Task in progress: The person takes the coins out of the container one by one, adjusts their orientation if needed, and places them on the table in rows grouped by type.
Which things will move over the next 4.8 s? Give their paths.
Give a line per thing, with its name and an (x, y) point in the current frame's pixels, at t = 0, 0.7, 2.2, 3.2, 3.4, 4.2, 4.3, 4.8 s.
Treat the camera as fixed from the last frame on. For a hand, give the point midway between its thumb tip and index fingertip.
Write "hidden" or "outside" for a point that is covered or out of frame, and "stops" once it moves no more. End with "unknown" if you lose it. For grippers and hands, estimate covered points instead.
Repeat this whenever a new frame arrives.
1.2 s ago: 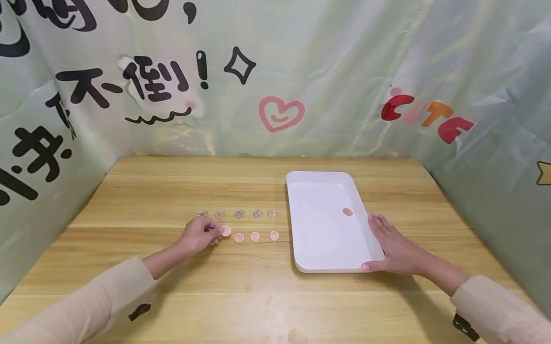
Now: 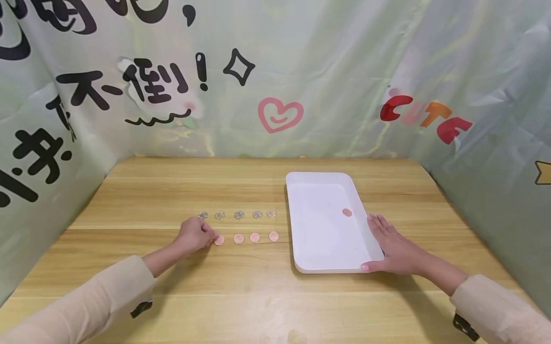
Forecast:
left hand: (218, 240) (254, 224) (350, 193) (361, 180) (358, 187) (354, 212) stops

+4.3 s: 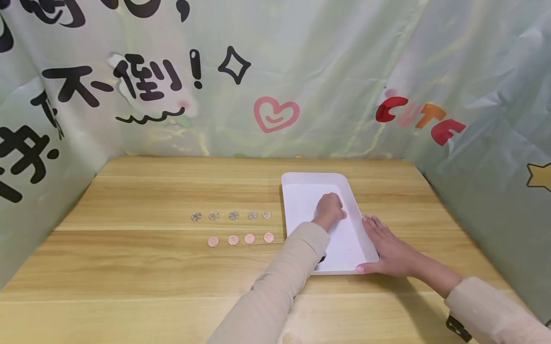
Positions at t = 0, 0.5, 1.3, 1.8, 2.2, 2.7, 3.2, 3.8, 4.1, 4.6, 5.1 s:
pink round coin: (343, 214) (342, 213) (346, 203) (330, 204) (313, 203) (289, 207) (265, 214) (236, 219) (223, 221) (201, 230) (192, 240)
left hand: (348, 213) (345, 211) (349, 201) (334, 203) (316, 201) (290, 208) (266, 214) (237, 219) (223, 221) (200, 232) (190, 245)

